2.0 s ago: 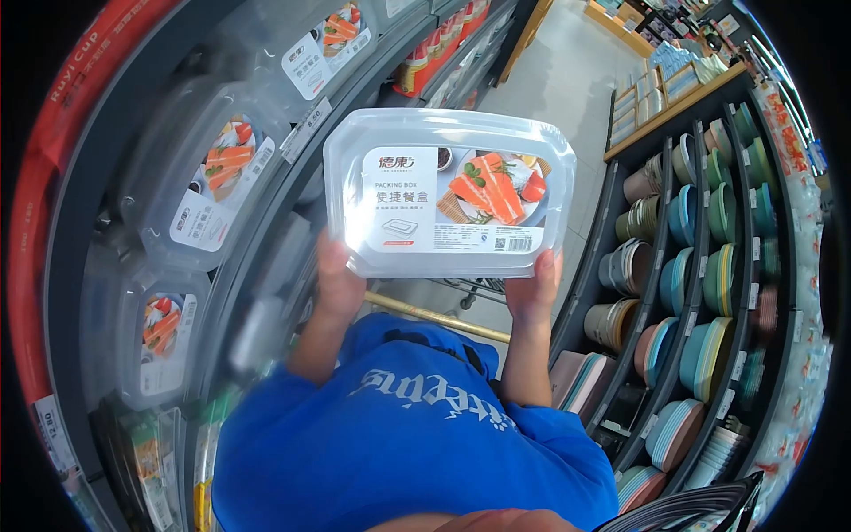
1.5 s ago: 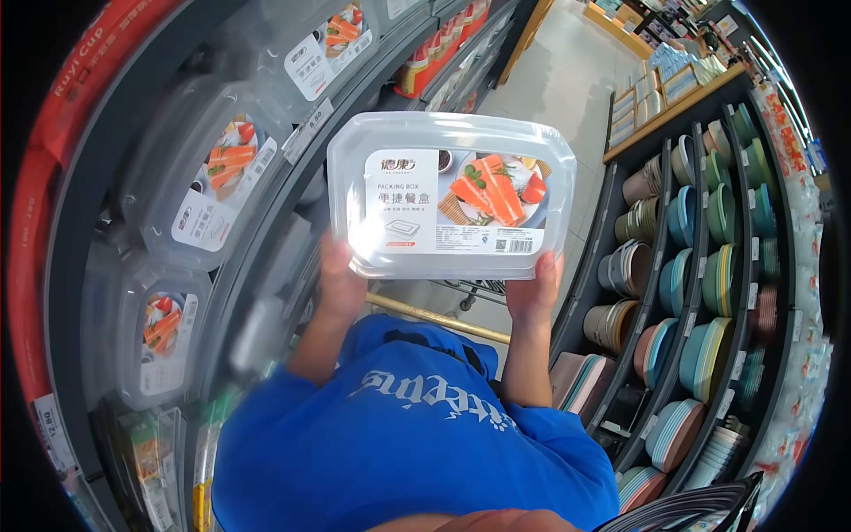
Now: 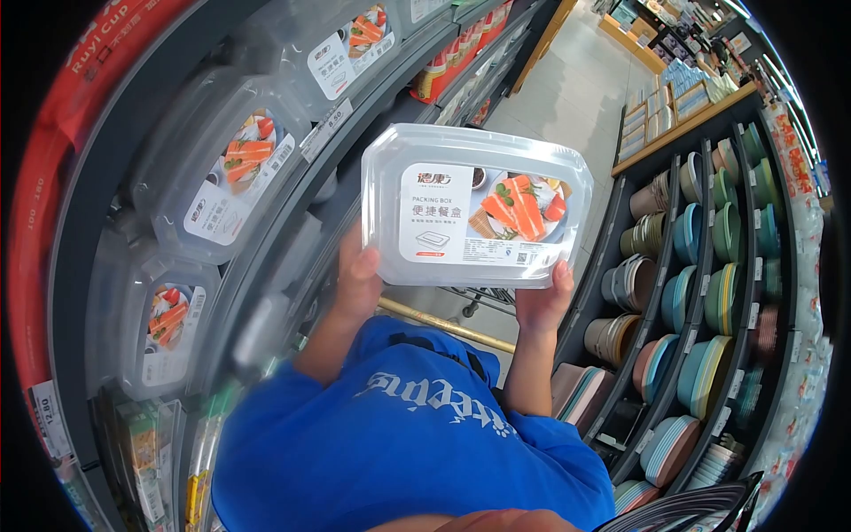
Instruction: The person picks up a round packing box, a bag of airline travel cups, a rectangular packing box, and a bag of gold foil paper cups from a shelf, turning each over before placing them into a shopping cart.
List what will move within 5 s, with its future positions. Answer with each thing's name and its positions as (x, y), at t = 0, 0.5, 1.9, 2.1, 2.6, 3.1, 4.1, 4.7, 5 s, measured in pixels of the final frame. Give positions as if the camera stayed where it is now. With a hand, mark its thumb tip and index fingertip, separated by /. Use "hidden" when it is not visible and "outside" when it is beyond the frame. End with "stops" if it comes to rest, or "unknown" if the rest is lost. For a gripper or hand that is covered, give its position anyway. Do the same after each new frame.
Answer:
clear rectangular packing box: (476, 207) (478, 209) (502, 181) (502, 181) (506, 166) (526, 157) (552, 134) (560, 104) (563, 92)
wire shopping cart with gold handle: (479, 295) (479, 295) (472, 227) (471, 221) (479, 205) (502, 190) (545, 159) (550, 117) (554, 101)
left hand: (369, 251)/(392, 203) (367, 256)/(392, 208) (410, 317)/(415, 297) (407, 313)/(410, 300) (416, 270)/(415, 262) (397, 235)/(391, 224) (434, 176)/(427, 173) (464, 130)/(459, 126) (477, 116)/(471, 112)
right hand: (563, 263)/(548, 219) (563, 263)/(544, 221) (501, 233)/(500, 232) (521, 278)/(526, 274) (538, 325)/(542, 329) (549, 302)/(550, 302) (578, 248)/(583, 244) (592, 208)/(596, 210) (597, 190)/(600, 196)

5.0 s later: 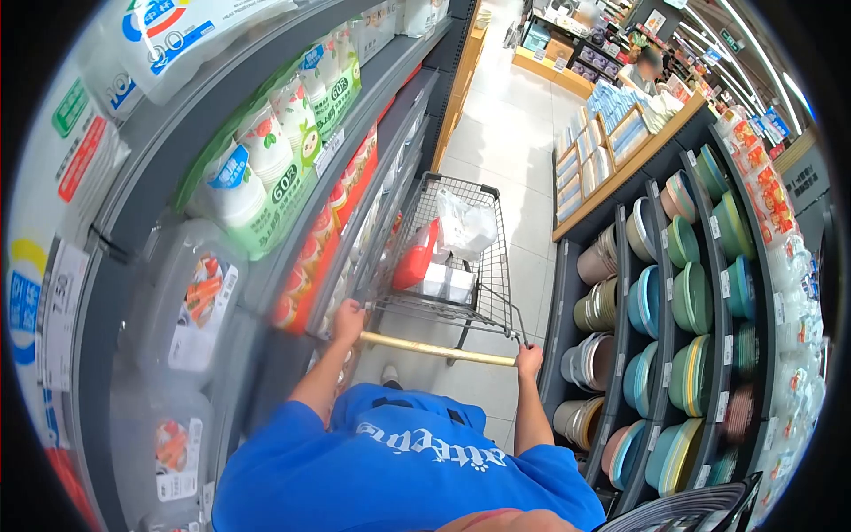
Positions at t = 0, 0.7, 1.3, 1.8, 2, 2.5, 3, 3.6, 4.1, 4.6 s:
clear rectangular packing box: (467, 222) (470, 191) (482, 155) (490, 138) (488, 136) (482, 130) (484, 119) stops
wire shopping cart with gold handle: (449, 263) (460, 210) (486, 167) (496, 145) (493, 141) (484, 124) (467, 111) (487, 113) stops
left hand: (362, 312)/(356, 306) (376, 278)/(372, 279) (392, 227)/(389, 229) (400, 212)/(398, 206) (394, 212)/(392, 203) (403, 204)/(399, 193) (391, 110)/(375, 111) (374, 122)/(367, 126) (372, 126)/(354, 133) (377, 107)/(356, 114)
right hand: (521, 345)/(527, 348) (532, 301)/(535, 309) (533, 252)/(535, 254) (538, 233)/(538, 237) stops

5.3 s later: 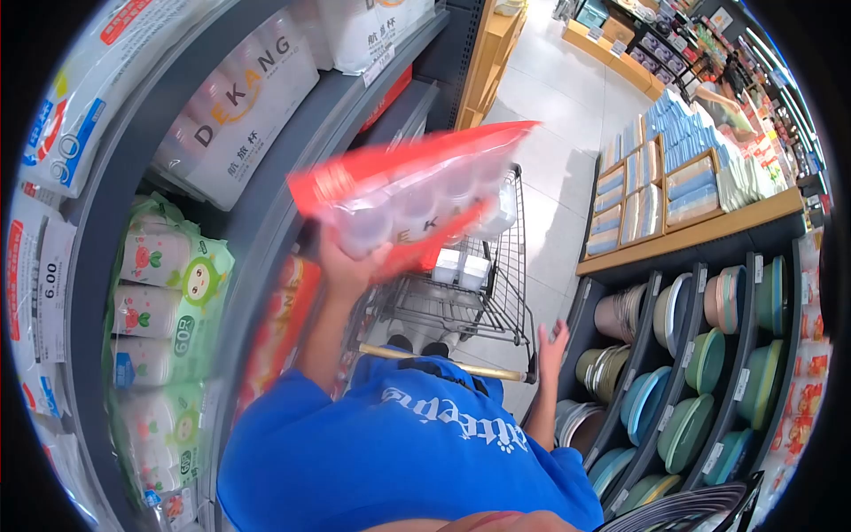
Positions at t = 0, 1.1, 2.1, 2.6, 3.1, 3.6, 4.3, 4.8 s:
red bag of clear plastic cups: (410, 193) (519, 222) (517, 228) (517, 227) (532, 224) (538, 223) (468, 187) (508, 215)
left hand: (384, 242)/(352, 206) (407, 254)/(405, 255) (406, 258)/(404, 260) (405, 256)/(403, 260) (402, 245)/(407, 249) (406, 247)/(401, 228) (419, 246)/(424, 228) (401, 258)/(413, 236)
right hand: (542, 328)/(561, 320) (586, 294)/(579, 272) (585, 299)/(578, 276) (585, 300)/(580, 277) (581, 307)/(590, 280) (568, 306)/(596, 277) (512, 300)/(535, 267) (545, 312)/(557, 278)

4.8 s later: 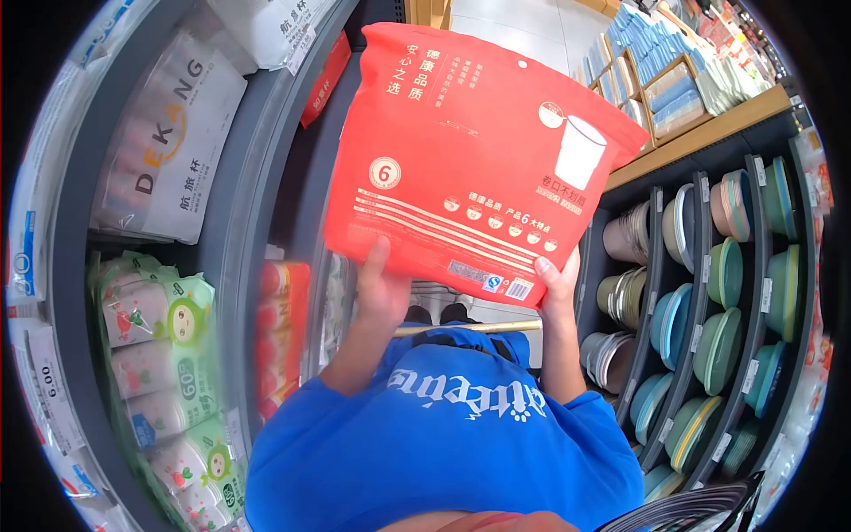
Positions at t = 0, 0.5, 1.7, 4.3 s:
left hand: (371, 239)/(380, 212) (356, 264)/(384, 222) (362, 251)/(390, 216) unknown
right hand: (541, 259)/(548, 218) (567, 257)/(559, 224) unknown

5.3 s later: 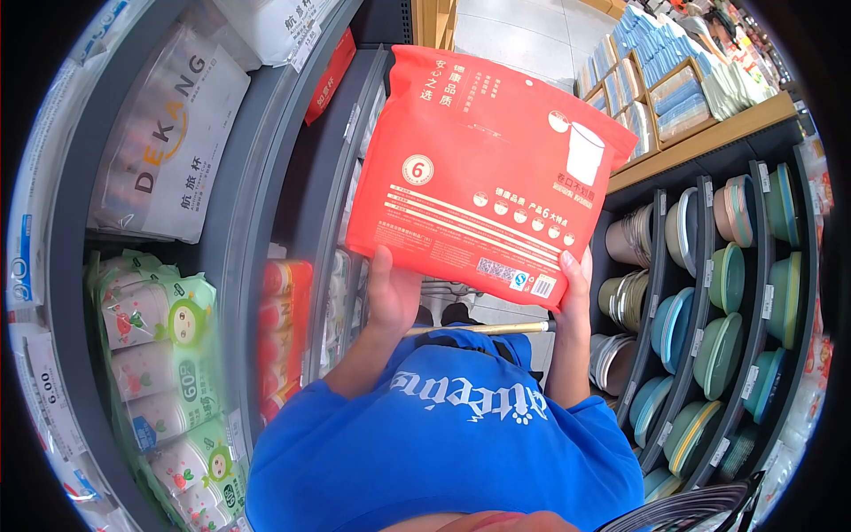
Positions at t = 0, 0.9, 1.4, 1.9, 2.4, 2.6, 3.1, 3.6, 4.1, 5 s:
clear rectangular packing box: hidden (439, 155) (439, 155) (439, 155) (439, 155) (439, 230) (483, 315) (494, 352) (469, 401) (437, 433)
wire shopping cart with gold handle: (452, 293) (452, 293) (452, 293) (452, 293) (423, 236) (423, 264) (453, 357) (466, 401) (436, 452) (395, 493)
red bag of clear plastic cups: (484, 174) (501, 189) (457, 223) (436, 153) (436, 153) (435, 165) (443, 216) (452, 271) (442, 340) (403, 417)
right hand: (565, 253)/(559, 223) (544, 231)/(539, 220) (494, 225)/(475, 223) (498, 242)/(500, 242) (545, 310)/(553, 312) (542, 317)/(546, 310) (537, 359)/(545, 345) (548, 403)/(555, 389) (546, 431)/(553, 423) (486, 488)/(485, 484)

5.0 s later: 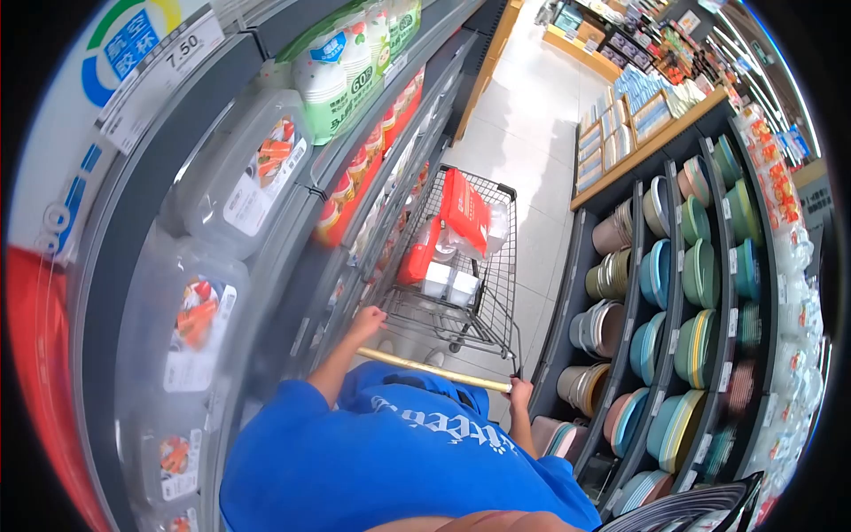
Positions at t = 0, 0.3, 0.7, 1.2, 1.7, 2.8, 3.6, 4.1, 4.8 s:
wire shopping cart with gold handle: (455, 270) (451, 276) (458, 285) (472, 345) stops
red bag of gold foil paper cups: (346, 199) (346, 199) (345, 180) (347, 174) (377, 197) (501, 258) (519, 264) stops
left hand: (384, 313)/(383, 318) (363, 279)/(349, 272) (343, 210)/(296, 216) (348, 212)/(307, 208) (385, 243)/(360, 223) (440, 284)/(438, 254) (444, 295)/(446, 273) stops
right hand: (513, 379)/(510, 377) (511, 371)/(508, 373) (512, 370)/(511, 374) (511, 371)/(510, 371) (514, 367)/(513, 365) (568, 328)/(565, 302) (584, 335)/(581, 313) stops

